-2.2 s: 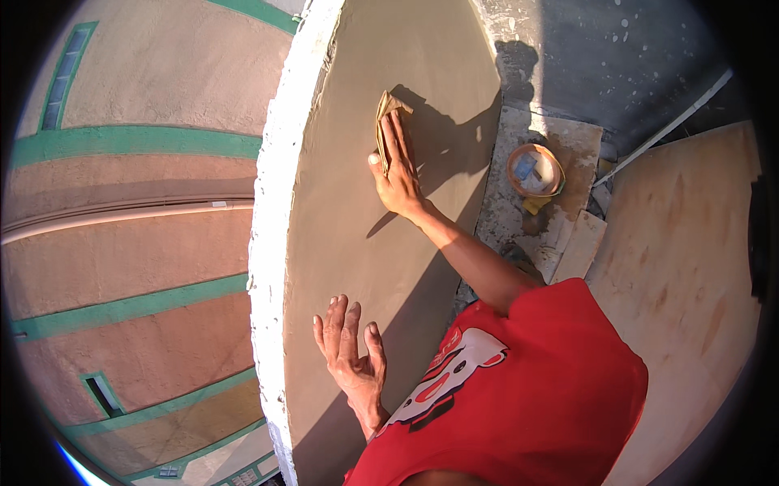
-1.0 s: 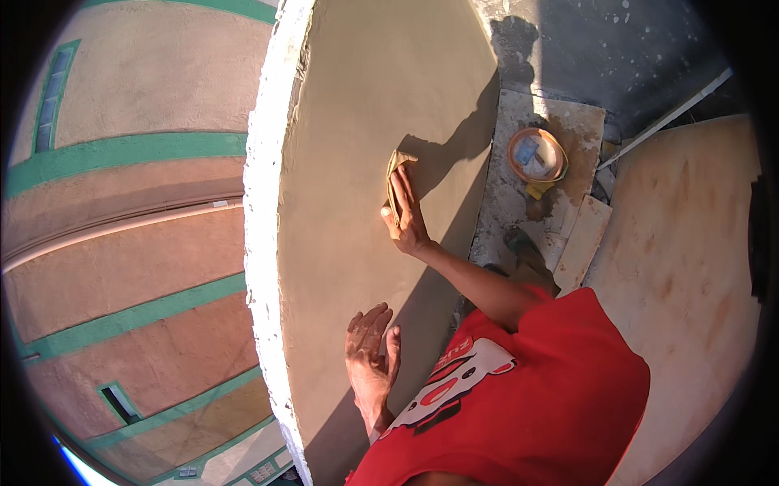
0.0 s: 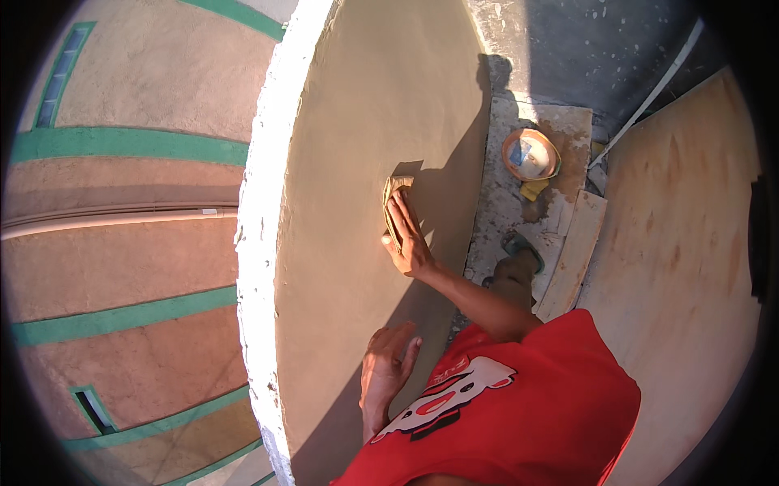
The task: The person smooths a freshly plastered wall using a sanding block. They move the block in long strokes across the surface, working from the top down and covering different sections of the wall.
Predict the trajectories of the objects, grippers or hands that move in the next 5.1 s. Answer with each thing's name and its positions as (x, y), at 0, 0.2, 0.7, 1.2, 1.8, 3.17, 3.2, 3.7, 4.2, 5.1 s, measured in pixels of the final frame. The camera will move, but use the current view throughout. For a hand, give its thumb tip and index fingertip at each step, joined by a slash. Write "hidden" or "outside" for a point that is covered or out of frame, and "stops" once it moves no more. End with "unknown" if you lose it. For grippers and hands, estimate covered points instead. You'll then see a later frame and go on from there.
folded tan paper sanding pad: (396, 202) (419, 140) (399, 193) (447, 207) (450, 271) (385, 148) (387, 150) (388, 137) (382, 122) (410, 167)
left hand: (415, 341)/(410, 328) (414, 349)/(408, 337) (420, 350)/(415, 337) (426, 284)/(415, 263) (403, 246)/(429, 242) (413, 311)/(428, 303) (414, 315)/(429, 308) (428, 334)/(431, 328) (413, 334)/(426, 332) (407, 332)/(426, 331)
right hand: (385, 217)/(396, 183) (398, 181)/(413, 153) (391, 210)/(397, 176) (469, 209)/(445, 194) (453, 300)/(446, 275) (392, 180)/(389, 134) (395, 183)/(390, 136) (401, 172)/(392, 127) (367, 158)/(383, 111) (392, 187)/(407, 155)

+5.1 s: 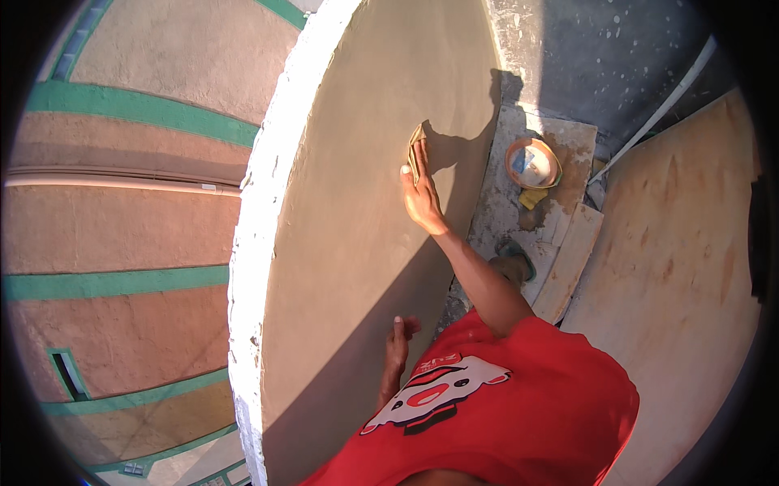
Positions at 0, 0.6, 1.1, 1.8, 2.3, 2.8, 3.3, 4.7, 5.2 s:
folded tan paper sanding pad: (416, 148) (402, 156) (449, 52) outside outside outside outside outside outside
left hand: (396, 317)/(415, 319) (407, 298)/(423, 300) (434, 201)/(440, 206) (434, 90)/(428, 93) (428, 82)/(419, 85) (426, 69)/(415, 72) (398, 60)/(372, 44) (368, 29)/(343, 19) (388, 29)/(364, 20)
right hand: (397, 165)/(414, 138) (391, 169)/(408, 137) (431, 61)/(441, 50) (427, 1)/outside outside outside outside outside outside

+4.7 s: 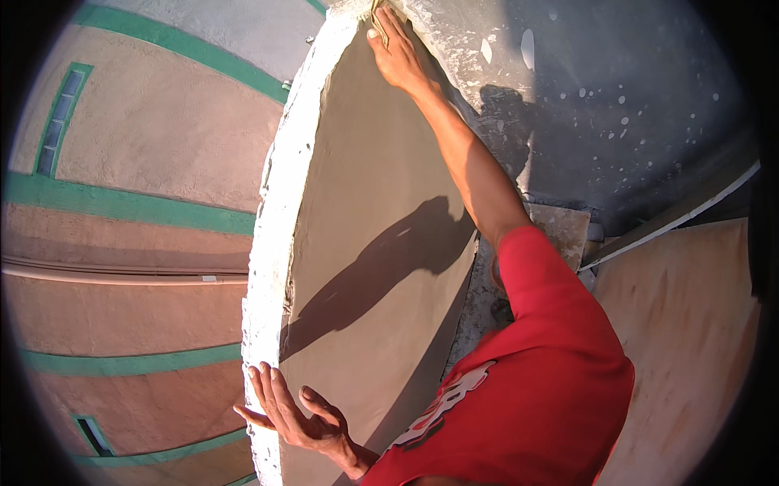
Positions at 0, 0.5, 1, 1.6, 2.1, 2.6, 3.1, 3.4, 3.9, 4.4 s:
folded tan paper sanding pad: (380, 19) (415, 57) (434, 89) (449, 144) (402, 95) (418, 158) (440, 178) (387, 237) (438, 236) (410, 213)
left hand: (297, 385)/(272, 364) (313, 402)/(290, 373) (319, 408)/(297, 375) (327, 417)/(306, 378) (335, 428)/(313, 386) (329, 412)/(311, 371) (341, 421)/(325, 379) (351, 413)/(342, 375) (356, 417)/(351, 389) (368, 418)/(372, 398)
right hand: (378, 38)/(386, 16) (415, 78)/(423, 60) (424, 106)/(432, 86) (433, 149)/(434, 143) (396, 115)/(409, 94) (403, 173)/(414, 148) (417, 194)/(427, 171) (376, 259)/(386, 222) (418, 232)/(425, 220) (395, 239)/(407, 218)

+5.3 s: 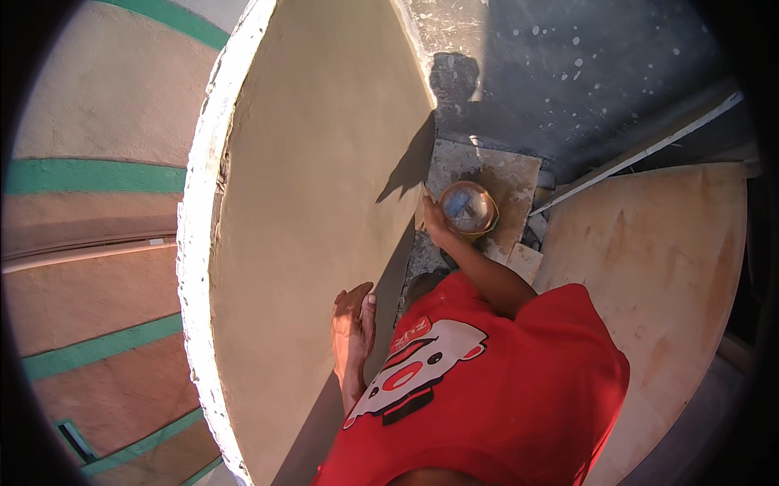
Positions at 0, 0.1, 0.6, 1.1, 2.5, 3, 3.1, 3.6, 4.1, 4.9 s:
folded tan paper sanding pad: (421, 208) (449, 212) (525, 246) (530, 255) outside outside outside outside outside (400, 18)
left hand: (370, 292)/(369, 286) (382, 293)/(380, 286) (391, 306)/(388, 298) (391, 313)/(391, 307) (432, 217)/(425, 221) (440, 219)/(432, 224) (440, 222)/(432, 226) (443, 219)/(438, 224) (436, 216)/(428, 220) (429, 247)/(423, 248)
right hand: (425, 189)/(425, 192) (457, 195)/(453, 200) (539, 235)/(531, 233) (544, 237)/(536, 235) outside (365, 8)/outside (368, 9)/outside (381, 21)/outside outside (399, 36)/(401, 18)

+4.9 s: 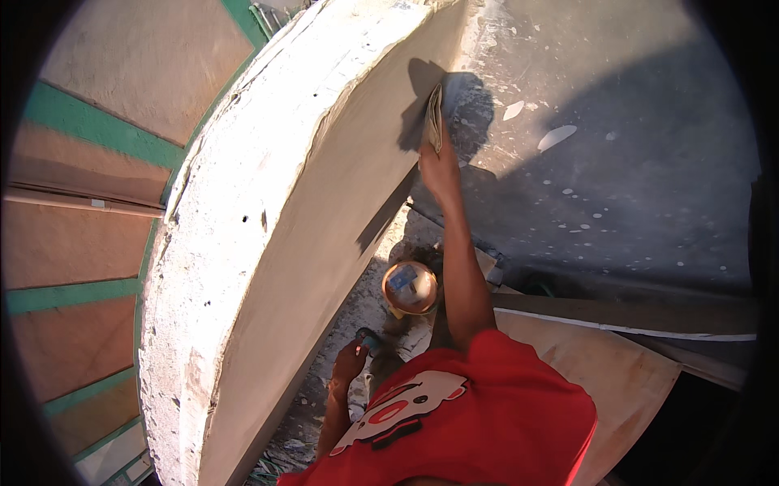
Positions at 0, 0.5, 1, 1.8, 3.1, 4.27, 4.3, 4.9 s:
folded tan paper sanding pad: (436, 117) (451, 87) (466, 49) (453, 86) (422, 111) (418, 279) (419, 279) (415, 249)
left hand: (367, 346)/(361, 340) (367, 341)/(362, 336) (366, 341)/(362, 336) (365, 352)/(361, 349) (351, 369)/(345, 366) (416, 288)/(420, 289) stops
right hand: (424, 142)/(435, 114) (439, 106)/(445, 85) (456, 59)/(463, 28) (441, 103)/(438, 77) (412, 122)/(422, 109) (430, 268)/(416, 275) (430, 269)/(417, 276) (420, 243)/(412, 244)

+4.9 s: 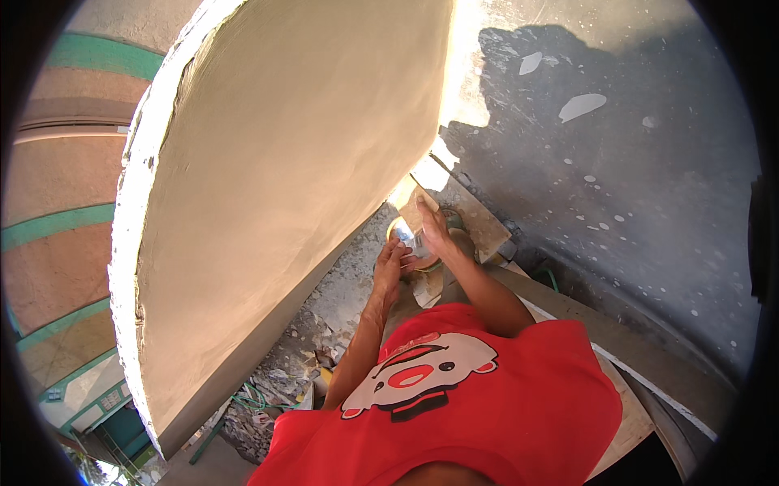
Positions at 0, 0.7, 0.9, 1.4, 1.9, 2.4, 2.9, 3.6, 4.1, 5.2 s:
folded tan paper sanding pad: (414, 203) (360, 160) (388, 169) (327, 167) (311, 203) (387, 165) (424, 117) (421, 106) (420, 77) (433, 66)
left hand: (400, 246)/(404, 243) (313, 354)/(318, 361) (311, 337)/(313, 341) (315, 332)/(317, 338) (310, 330)/(312, 334) (311, 329)/(313, 333) (322, 329)/(324, 333) (335, 313)/(336, 317) (338, 309)/(339, 315) (336, 289)/(335, 294)
right hand: (419, 198)/(413, 196) (348, 168)/(371, 152) (371, 159)/(386, 152) (314, 183)/(344, 159) (288, 222)/(312, 193) (376, 156)/(380, 150) (402, 118)/(413, 114) (409, 107)/(422, 105) (395, 95)/(420, 73) (417, 78)/(440, 56)

